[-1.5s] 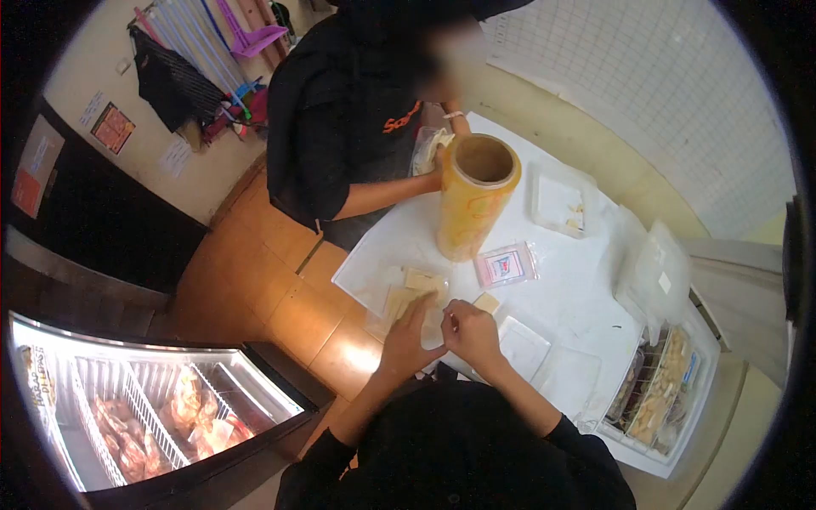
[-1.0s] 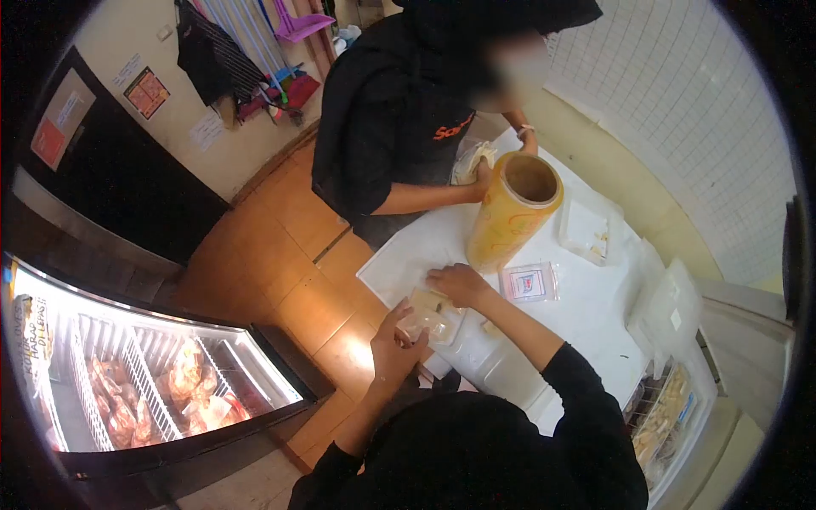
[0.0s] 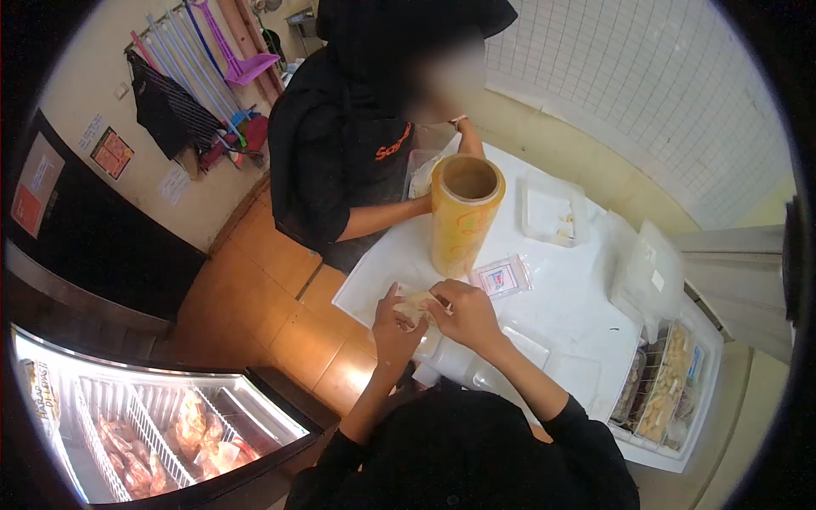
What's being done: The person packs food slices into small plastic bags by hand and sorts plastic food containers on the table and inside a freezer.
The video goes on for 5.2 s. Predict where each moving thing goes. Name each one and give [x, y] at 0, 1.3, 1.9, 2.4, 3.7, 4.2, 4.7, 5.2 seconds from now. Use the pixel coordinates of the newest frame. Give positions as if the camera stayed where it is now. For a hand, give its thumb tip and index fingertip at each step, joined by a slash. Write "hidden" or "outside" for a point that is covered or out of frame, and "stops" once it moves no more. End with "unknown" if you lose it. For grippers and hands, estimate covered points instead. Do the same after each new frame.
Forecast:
small clear zip bag: [414, 309] [414, 312] hidden hidden [402, 328] [421, 325] [423, 322] [416, 313]
pale yellow food slice: [417, 305] hidden hidden hidden [413, 330] [423, 328] [423, 324] [416, 315]
left hand: [426, 319]/[396, 285] [430, 325]/[412, 294] [435, 327]/[413, 318] [401, 342]/[395, 341] [364, 317]/[367, 323] [418, 310]/[415, 315] [419, 295]/[416, 281] [410, 330]/[415, 323]
right hand: [428, 303]/[435, 296] [413, 315]/[422, 314] [421, 314]/[419, 307] [403, 346]/[406, 338] [442, 341]/[444, 335] [440, 324]/[445, 321] [525, 268]/[532, 262] [522, 271]/[528, 272]

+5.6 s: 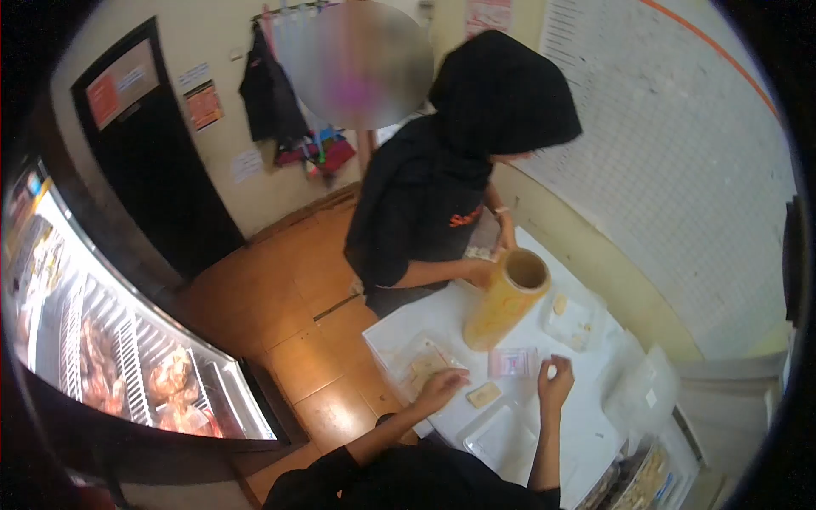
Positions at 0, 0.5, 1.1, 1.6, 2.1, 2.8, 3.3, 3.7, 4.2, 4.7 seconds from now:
small clear zip bag: [541, 366] [461, 384] [460, 390] [470, 409] [468, 410] [450, 409] [432, 396] [438, 391] [457, 379] [472, 379]
pale yellow food slice: [483, 395] [483, 395] [483, 395] [483, 395] [483, 395] [483, 395] [483, 395] [479, 393] [486, 384] [481, 376]
left hand: [464, 382]/[467, 380] [454, 378]/[460, 388] [455, 385]/[449, 375] [466, 399]/[468, 410] [469, 410]/[462, 411] [454, 422]/[458, 383] [442, 406]/[437, 381] [451, 400]/[449, 376] [460, 396]/[458, 366] [473, 399]/[472, 362]
right hand: [548, 361]/[551, 359] [463, 380]/[468, 375] [459, 401]/[462, 400] [475, 405]/[471, 407] [471, 409]/[473, 415] [466, 405]/[468, 405] [482, 397]/[501, 381] [481, 400]/[495, 386] [487, 386]/[499, 378] [482, 381]/[496, 369]

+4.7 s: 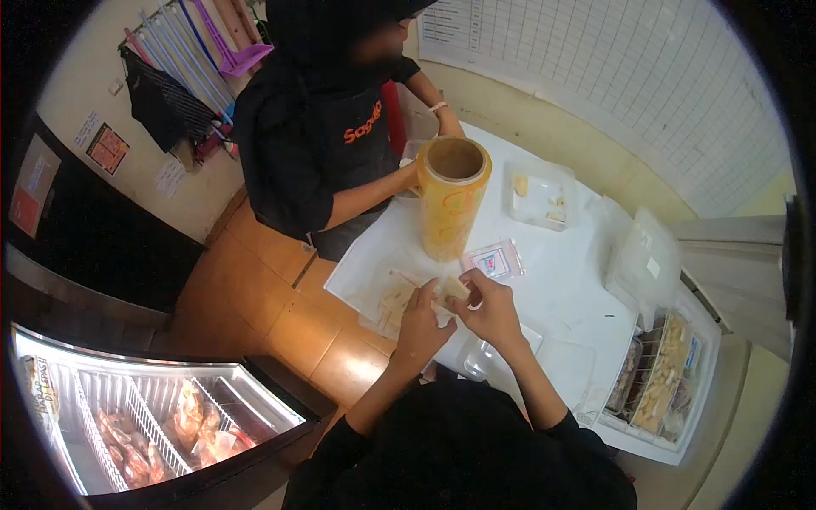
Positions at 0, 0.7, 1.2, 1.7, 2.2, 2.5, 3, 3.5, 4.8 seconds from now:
small clear zip bag: [441, 301] [449, 309] [456, 310] [457, 304] [450, 303] [446, 303] [453, 303] [424, 304] [418, 293]
pale yellow food slice: [454, 292] [458, 309] [466, 315] [464, 310] [460, 306] [456, 306] [463, 307] [436, 305] [421, 296]
left hand: [452, 321]/[436, 281] [437, 320]/[438, 274] [443, 323]/[454, 282] [448, 329]/[457, 289] [450, 320]/[447, 279] [445, 321]/[444, 280] [452, 323]/[456, 281] [394, 304]/[400, 284] [386, 273]/[412, 259]
right hand: [452, 301]/[464, 282] [464, 317]/[464, 304] [466, 321]/[473, 305] [457, 304]/[468, 296] [452, 292]/[466, 293] [451, 299]/[453, 296] [460, 297]/[452, 290] [464, 295]/[442, 285] [435, 307]/[425, 268]

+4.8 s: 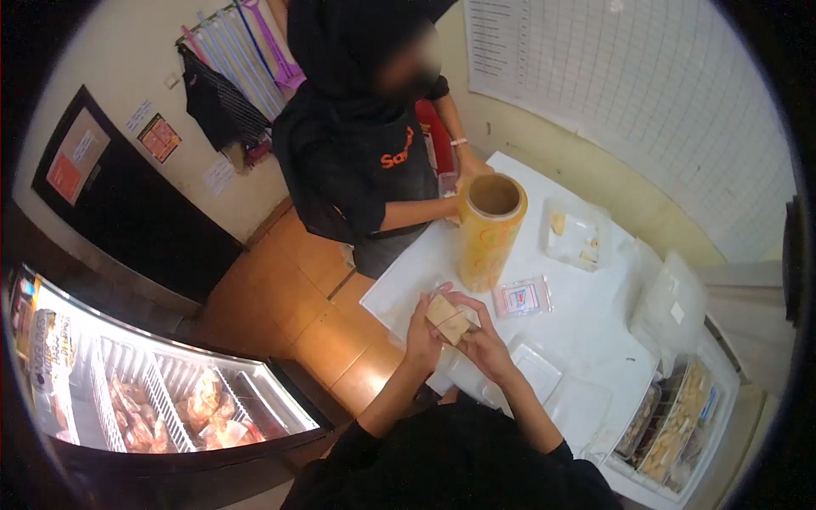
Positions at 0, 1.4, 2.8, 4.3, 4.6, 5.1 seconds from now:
small clear zip bag: [447, 317] [431, 303] [423, 317] [438, 332] [439, 337] [435, 340]
pale yellow food slice: [449, 319] [433, 305] [422, 313] [436, 340] [436, 346] [433, 345]
left hand: [420, 295]/[446, 285] [410, 305]/[439, 291] [418, 334]/[409, 315] [429, 324]/[421, 322] [438, 324]/[427, 322] [446, 314]/[438, 314]
right hand: [462, 332]/[456, 295] [440, 337]/[445, 312] [435, 329]/[438, 326] [448, 342]/[435, 337] [450, 342]/[440, 337] [443, 337]/[441, 331]

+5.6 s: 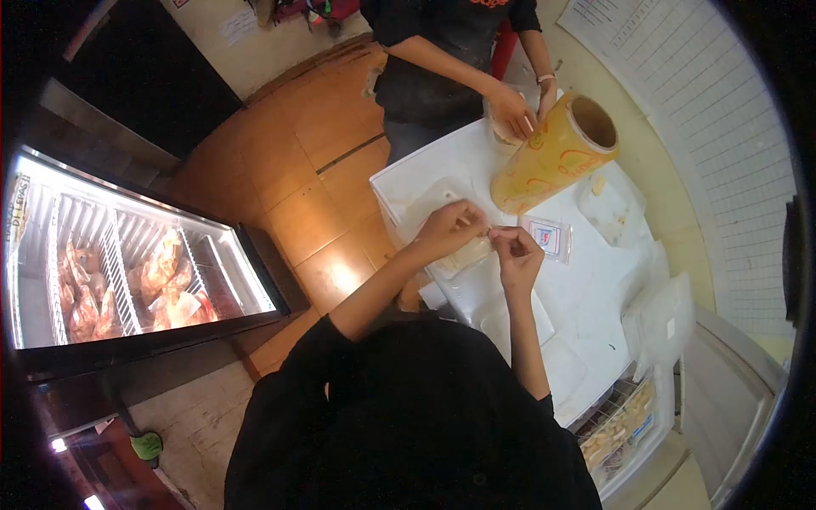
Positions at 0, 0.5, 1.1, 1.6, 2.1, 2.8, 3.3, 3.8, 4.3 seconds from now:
clear plastic food container: [444, 229] [444, 229] [444, 229] [444, 229] [444, 229] [444, 229] [444, 229] [444, 229] [445, 249]
small clear zip bag: [467, 250] [469, 247] [467, 250] [468, 251] [464, 253] [468, 237] [454, 244] [455, 247] [449, 264]
pale yellow food slice: [464, 254] [464, 253] [464, 256] [464, 257] [459, 258] [455, 248] [450, 252] [455, 254] [449, 267]
left hand: [480, 221]/[475, 215] [467, 230]/[474, 235] [471, 232]/[476, 234] [472, 234]/[474, 238] [458, 234]/[458, 233] [455, 215]/[468, 210] [422, 235]/[424, 228] [422, 233]/[428, 226] [406, 244]/[412, 231]
right hand: [494, 233]/[494, 236] [499, 241]/[490, 232] [484, 250]/[484, 237] [488, 243]/[493, 242] [488, 254]/[489, 254] [531, 249]/[528, 250] [499, 234]/[497, 230] [467, 229]/[472, 219] [541, 380]/[578, 395]

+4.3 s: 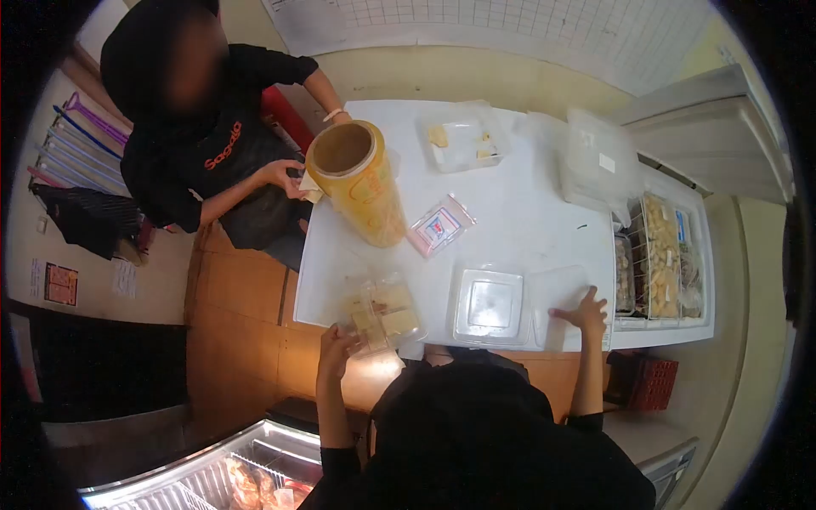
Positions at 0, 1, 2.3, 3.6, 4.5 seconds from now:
clear plastic food container: [381, 314] [479, 285] hidden [517, 309] [504, 312]
clear plastic container lid: [561, 307] [601, 324] [534, 291] [536, 310] [524, 319]
small clear zip bag: [395, 319] [498, 295] hidden hidden hidden
pale yellow food slice: [398, 321] [501, 295] hidden hidden hidden
left hand: [354, 339]/[350, 326] [420, 305]/[458, 290] unknown
right hand: [551, 315]/[594, 289] [615, 342]/[614, 334] [495, 348]/[495, 325] [573, 311]/[584, 301] [566, 300]/[543, 332]

